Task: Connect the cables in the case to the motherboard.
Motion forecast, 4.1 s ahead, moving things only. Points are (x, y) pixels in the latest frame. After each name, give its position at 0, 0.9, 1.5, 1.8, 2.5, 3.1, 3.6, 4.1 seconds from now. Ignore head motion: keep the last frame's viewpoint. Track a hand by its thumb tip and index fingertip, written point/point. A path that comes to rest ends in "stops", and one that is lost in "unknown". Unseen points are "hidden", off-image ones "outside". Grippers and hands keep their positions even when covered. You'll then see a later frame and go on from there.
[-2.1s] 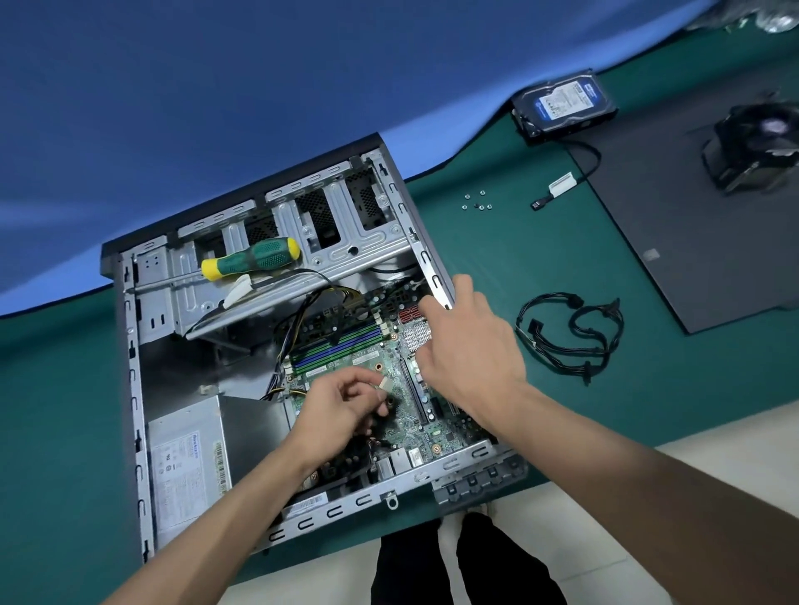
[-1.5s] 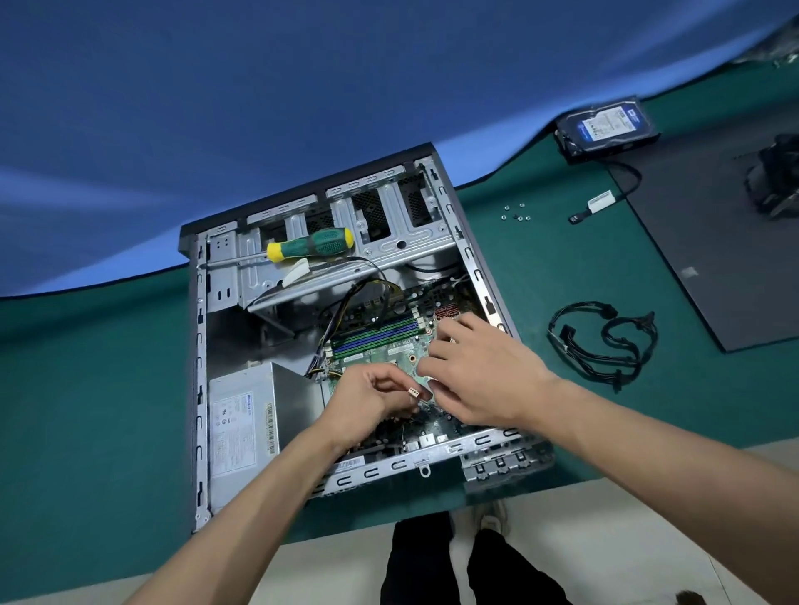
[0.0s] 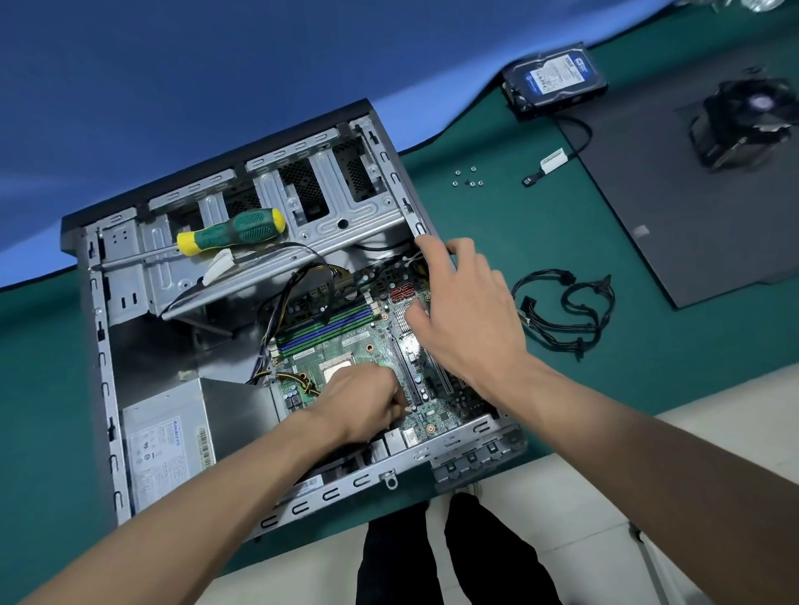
thin fan cable with white connector: hidden hidden hidden hidden (367, 406) (355, 403) (359, 417) (367, 423)
left hand: (399, 400)/(407, 404) (400, 400)/(400, 404) (392, 401)/(391, 413) (398, 404)/(403, 415) (336, 393)/(372, 395) (346, 391)/(339, 389) (332, 396)/(341, 414) (355, 422)/(352, 443)
right hand: (418, 295)/(422, 243) (418, 296)/(422, 243) (418, 293)/(422, 242) (416, 293)/(422, 241) (411, 322)/(417, 313) (374, 384)/(376, 395) (381, 415)/(367, 420) (387, 409)/(371, 422)

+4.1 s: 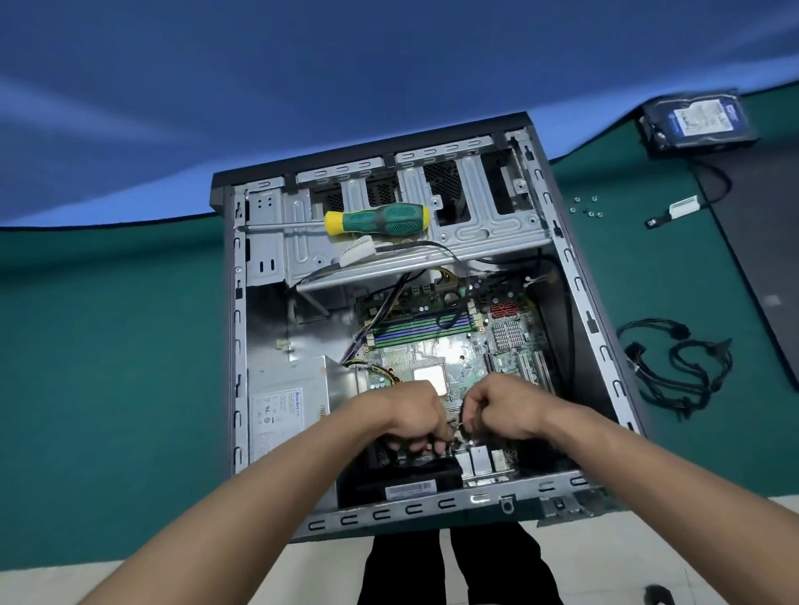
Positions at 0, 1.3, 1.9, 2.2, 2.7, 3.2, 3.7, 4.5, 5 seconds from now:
yellow and black power cable: (378, 369) (378, 369) (378, 369) (378, 369) (378, 369) (378, 369) (378, 369) (422, 394) (431, 404)
left hand: (445, 430)/(438, 449) (408, 413)/(403, 427) (404, 449)/(395, 436) (404, 446)/(394, 439) (403, 450)/(398, 447) (404, 434)/(401, 435) (400, 425)/(399, 428) (422, 418)/(411, 419) (417, 394)/(430, 391)
right hand: (476, 424)/(463, 433) (445, 440)/(434, 446) (455, 445)/(439, 452) (453, 443)/(439, 451) (452, 441)/(438, 449) (448, 440)/(444, 450) (452, 436)/(446, 446) (439, 409)/(455, 387) (440, 412)/(446, 410)

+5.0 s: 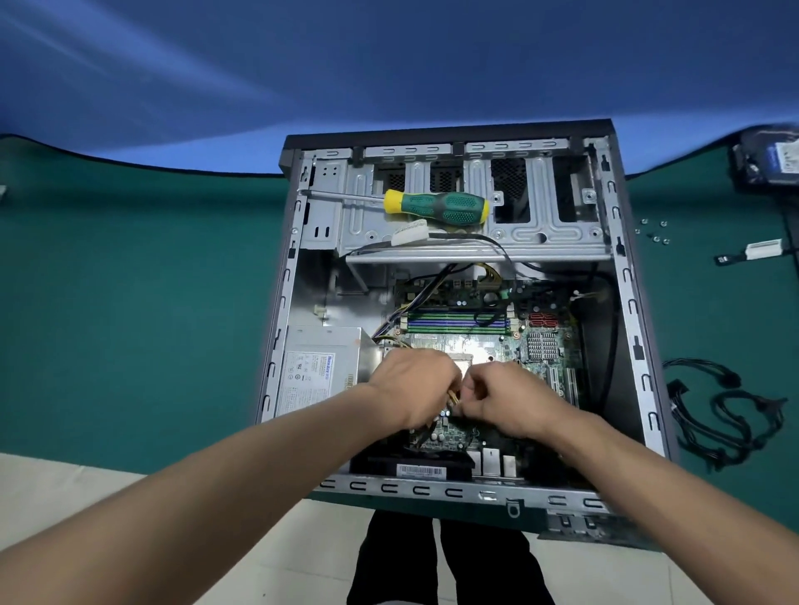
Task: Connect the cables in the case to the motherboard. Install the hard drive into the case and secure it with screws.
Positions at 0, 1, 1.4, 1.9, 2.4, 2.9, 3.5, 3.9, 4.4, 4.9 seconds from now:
hard drive: (769, 160) (769, 160) (769, 160) (769, 160) (769, 160) (769, 160) (769, 160) (769, 160) (763, 183) (759, 186)
yellow and black power cable: (451, 398) (434, 408) (433, 415) (436, 421) (435, 423) (426, 416) hidden hidden hidden hidden
left hand: (440, 384)/(453, 385) (409, 406)/(417, 402) (407, 411)/(413, 402) (418, 408)/(419, 401) (418, 413)/(418, 413) (415, 413)/(413, 401) (572, 351)/(559, 367) (699, 214)/(679, 225) (661, 159)/(647, 169) (655, 164)/(648, 167)
right hand: (459, 407)/(465, 406) (427, 418)/(439, 427) (444, 422)/(443, 433) (441, 426)/(448, 437) (438, 424)/(441, 435) (523, 400)/(513, 409) (644, 416)/(646, 413) (721, 299)/(735, 323) (778, 174)/(774, 141) (737, 171)/(755, 135)

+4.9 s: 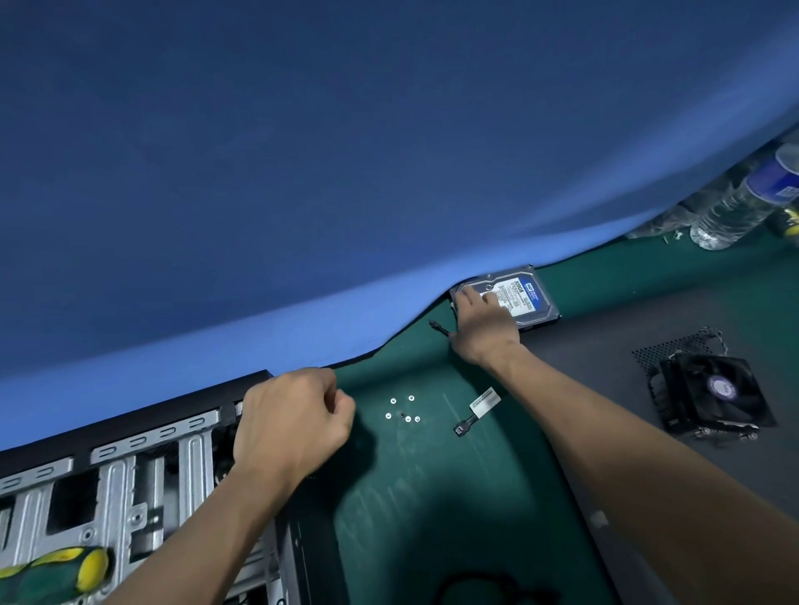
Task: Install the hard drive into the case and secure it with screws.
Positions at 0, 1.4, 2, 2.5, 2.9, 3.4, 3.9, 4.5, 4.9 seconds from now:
hard drive: (508, 299) (459, 322) (434, 355) (435, 342) (414, 371) (254, 505) (123, 529) outside outside
left hand: (335, 394)/(315, 415) (341, 396)/(319, 411) (383, 370)/(376, 383) (402, 348)/(406, 357) (375, 413)/(356, 318) (54, 578)/(61, 542) outside outside outside
right hand: (457, 327)/(462, 289) (442, 329)/(483, 285) (409, 362)/(474, 313) (465, 295)/(482, 327) (421, 424)/(405, 443) (248, 582)/outside (135, 544)/(124, 567) outside outside

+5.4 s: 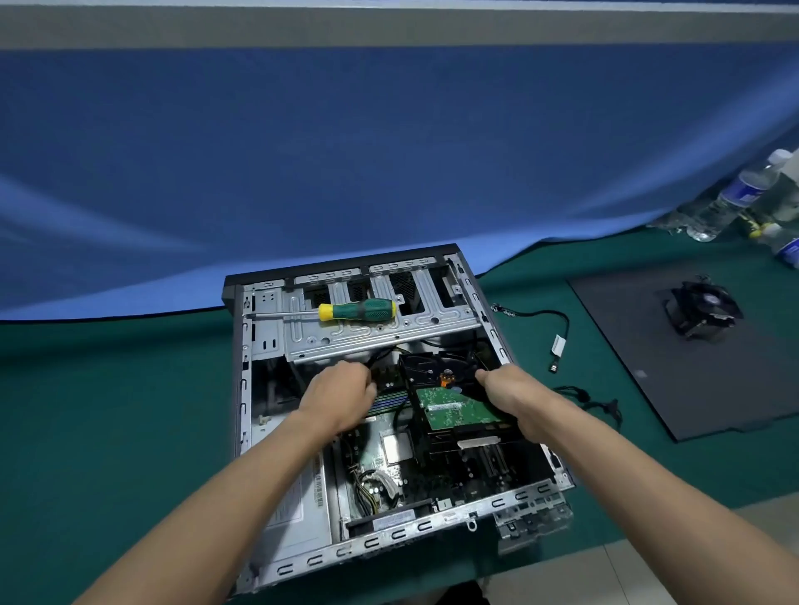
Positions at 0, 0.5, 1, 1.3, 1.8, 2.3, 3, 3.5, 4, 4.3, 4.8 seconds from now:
hard drive: (454, 400) (441, 387) (446, 376) (447, 375) (457, 364) (452, 352) (412, 305) stops
left hand: (371, 375)/(360, 394) (426, 374)/(423, 363) (429, 366)/(432, 360) (432, 365)/(426, 359) (432, 347)/(433, 345) (426, 324)/(421, 347) (457, 303)/(464, 313) (480, 285)/(472, 298) (474, 291)/(470, 299) (478, 289)/(470, 298) (471, 271)/(474, 290)
right hand: (484, 369)/(484, 379) (464, 349)/(468, 361) (447, 402)/(455, 348) (475, 391)/(465, 357) (470, 383)/(487, 311) (465, 366)/(493, 306) (463, 331)/(495, 330) (506, 313)/(506, 318) (497, 299)/(490, 296) (491, 297)/(487, 299) (493, 277)/(498, 277)

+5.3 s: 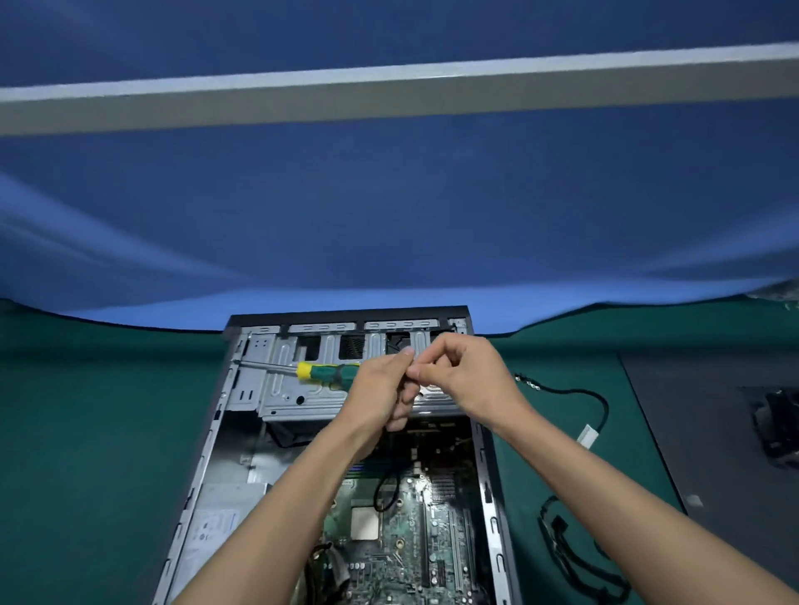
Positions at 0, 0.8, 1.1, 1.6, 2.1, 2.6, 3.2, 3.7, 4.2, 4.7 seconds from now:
green and yellow screwdriver: (318, 373) (333, 351) (382, 327) (367, 343) (343, 350) (336, 352) (384, 332) (405, 344) (404, 353) (424, 355)
small silver screw: (409, 368) hidden hidden (273, 331) (263, 341) (280, 354) (317, 345) (349, 375) (338, 390) (367, 400)
left hand: (411, 347)/(413, 376) (276, 364)/(284, 361) (280, 331)/(288, 334) (268, 315)/(281, 314) (261, 327)/(274, 328) (282, 335)/(285, 341) (315, 328)/(327, 332) (361, 366)/(375, 361) (359, 381)/(391, 392) (384, 408)/(382, 421)
right hand: (406, 367)/(419, 371) (344, 360)/(349, 357) (389, 343)/(408, 343) (368, 355)/(379, 333) (347, 363)/(357, 346) (339, 359)/(354, 340) (389, 320)/(404, 316) (412, 328)/(435, 316) (413, 332)/(436, 321) (428, 333)/(448, 323)

